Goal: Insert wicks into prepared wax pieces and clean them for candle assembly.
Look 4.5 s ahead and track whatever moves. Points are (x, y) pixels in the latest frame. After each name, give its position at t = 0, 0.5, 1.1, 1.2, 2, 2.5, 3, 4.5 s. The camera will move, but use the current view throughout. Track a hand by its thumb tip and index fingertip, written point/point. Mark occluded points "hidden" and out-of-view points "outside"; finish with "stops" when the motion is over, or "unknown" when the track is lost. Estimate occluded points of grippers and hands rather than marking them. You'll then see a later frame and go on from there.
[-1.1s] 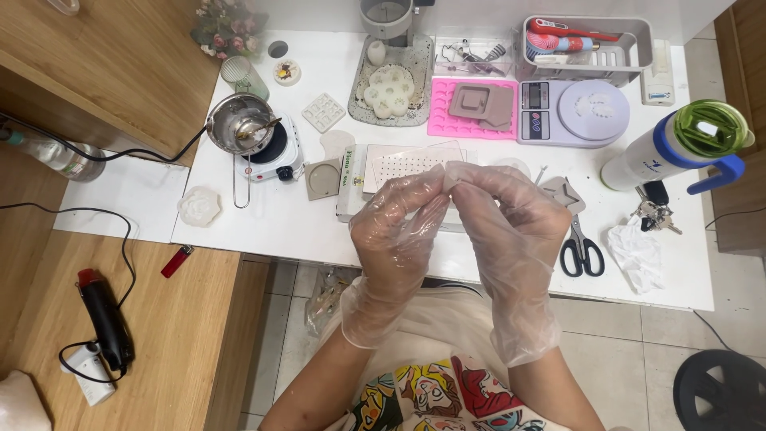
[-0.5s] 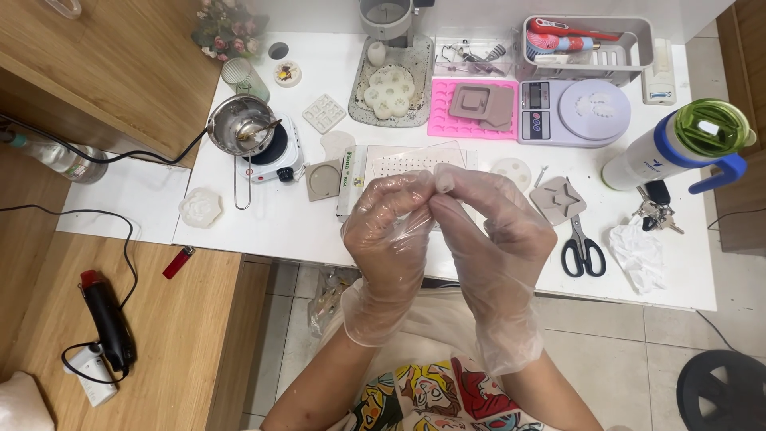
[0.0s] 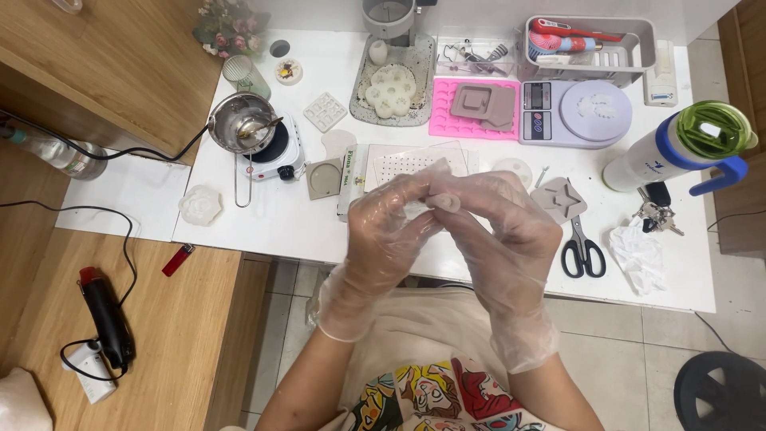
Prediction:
small white wax piece: (445, 202) (439, 212) (435, 222) (435, 221) (436, 210) (436, 195) (435, 203) (410, 192)
left hand: (443, 211)/(432, 172) (413, 201)/(431, 193) (419, 210)/(434, 204) (420, 208)/(435, 201) (420, 209)/(443, 204) (435, 197)/(429, 178) (414, 209)/(429, 189) (407, 212)/(399, 198)
right hand: (437, 209)/(443, 188) (426, 216)/(436, 188) (425, 232)/(435, 197) (424, 231)/(434, 198) (432, 221)/(435, 189) (422, 204)/(434, 169) (420, 216)/(422, 179) (416, 207)/(410, 184)

